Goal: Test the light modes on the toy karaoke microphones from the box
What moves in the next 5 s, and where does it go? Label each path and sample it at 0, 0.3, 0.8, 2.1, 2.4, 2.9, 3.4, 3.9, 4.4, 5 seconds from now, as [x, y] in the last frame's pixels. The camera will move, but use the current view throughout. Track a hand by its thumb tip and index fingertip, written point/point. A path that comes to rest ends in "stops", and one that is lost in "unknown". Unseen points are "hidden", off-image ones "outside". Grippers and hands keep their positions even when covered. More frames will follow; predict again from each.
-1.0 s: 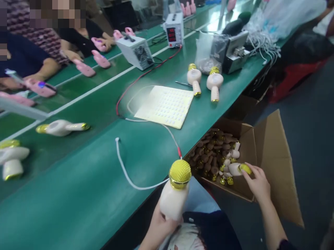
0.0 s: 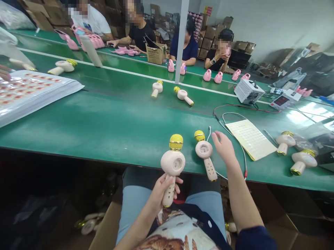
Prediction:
cream toy microphone with gold head: [173, 164] [174, 153] [179, 156] [185, 169] [185, 162] [190, 158] [189, 157] [186, 158] [180, 153] [184, 154]
cream toy microphone with gold head: [204, 150] [206, 150] [202, 161] [215, 172] [210, 166] [213, 160] [211, 160] [213, 158] [208, 158] [213, 160]
left hand: [175, 176]/[178, 176] [179, 165]/[183, 163] [179, 177]/[182, 171] [167, 189]/[181, 197] [171, 185]/[185, 188] [188, 174]/[195, 174] [190, 165]/[196, 165] [185, 169]/[192, 171] [184, 176]/[188, 172] [184, 176]/[189, 174]
right hand: [210, 135]/[211, 136] [207, 165]/[210, 166] [205, 176]/[195, 175] [224, 197]/[213, 199] [218, 189]/[206, 190] [217, 177]/[208, 174] [215, 168]/[210, 166] [213, 171]/[206, 169] [208, 178]/[198, 174] [209, 183]/[199, 175]

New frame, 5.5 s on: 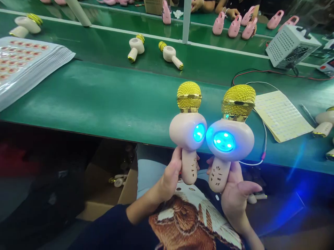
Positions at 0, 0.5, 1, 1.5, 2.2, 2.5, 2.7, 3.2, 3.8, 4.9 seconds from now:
cream toy microphone with gold head: [188, 131] [184, 133] [184, 133] [194, 138] [194, 134] [195, 133] [185, 131] [189, 139] [210, 143] [180, 141]
cream toy microphone with gold head: [230, 140] [224, 142] [224, 143] [230, 146] [242, 148] [246, 149] [231, 143] [204, 145] [203, 171] [219, 147]
left hand: [174, 158]/[193, 153] [167, 167]/[193, 163] [193, 166]/[185, 151] [191, 164]/[182, 152] [177, 158]/[178, 147] [185, 161]/[181, 148] [189, 165]/[192, 152] [183, 160]/[182, 151] [189, 166]/[191, 142] [183, 163]/[177, 168]
right hand: [262, 182]/[217, 155] [250, 178]/[212, 156] [212, 170]/[224, 159] [214, 168]/[227, 160] unknown

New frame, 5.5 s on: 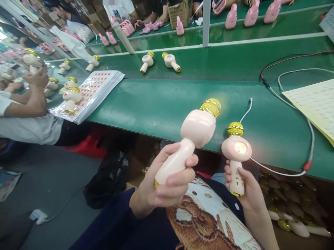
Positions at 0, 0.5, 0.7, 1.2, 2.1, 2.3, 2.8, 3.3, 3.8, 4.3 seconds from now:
cream toy microphone with gold head: [198, 129] [194, 132] [194, 136] [186, 141] [195, 143] [195, 142] [207, 132] [185, 136] [191, 137] [198, 132]
cream toy microphone with gold head: [236, 149] [235, 149] [234, 148] [227, 136] [217, 121] [217, 121] [217, 121] [217, 121] [211, 143] [216, 143]
left hand: [179, 143]/[185, 164] [167, 145]/[178, 171] [166, 148]/[172, 174] [161, 160]/[162, 178] [192, 159]/[195, 172] [185, 158]/[187, 170] [186, 156]/[189, 167] [197, 153]/[201, 154] [195, 150]/[196, 150] [199, 145]/[199, 148]
right hand: [236, 169]/[228, 163] [233, 168]/[227, 163] [232, 168]/[227, 164] [224, 150]/[222, 157] [204, 160]/[206, 155] [207, 158]/[211, 156] [204, 154]/[212, 159] [231, 133]/[235, 131] [213, 157]/[216, 158] [214, 157]/[211, 159]

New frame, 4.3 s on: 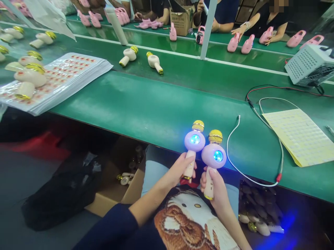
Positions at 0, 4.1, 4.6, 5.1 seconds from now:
cream toy microphone with gold head: [214, 156] [195, 133] stops
cream toy microphone with gold head: hidden [267, 214] [268, 205] [229, 167]
left hand: [196, 156]/[193, 159] [233, 189]/[235, 189] [257, 225]/[253, 220] [208, 182]/[216, 194]
right hand: [209, 169]/[205, 170] [269, 220]/[274, 221] [313, 226]/[271, 191] [225, 187]/[214, 175]

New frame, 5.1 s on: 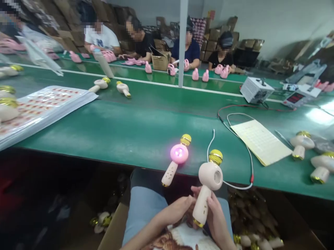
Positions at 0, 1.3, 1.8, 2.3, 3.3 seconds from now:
cream toy microphone with gold head: [210, 176] hidden hidden [236, 164] [200, 165]
left hand: [193, 195]/[204, 207] [175, 177]/[180, 184] [177, 177]/[182, 184] [178, 175]/[184, 180] [174, 175]/[182, 177]

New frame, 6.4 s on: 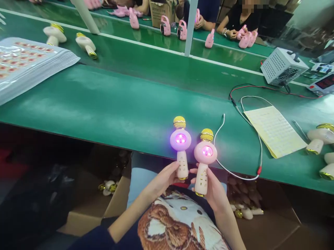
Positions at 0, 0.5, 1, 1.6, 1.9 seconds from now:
cream toy microphone with gold head: [181, 140] [182, 144] [182, 143] [183, 148] [182, 152]
left hand: [179, 161]/[185, 166] [178, 165]/[184, 180] [173, 156]/[185, 167] [179, 163]/[186, 172] [179, 168]/[186, 172]

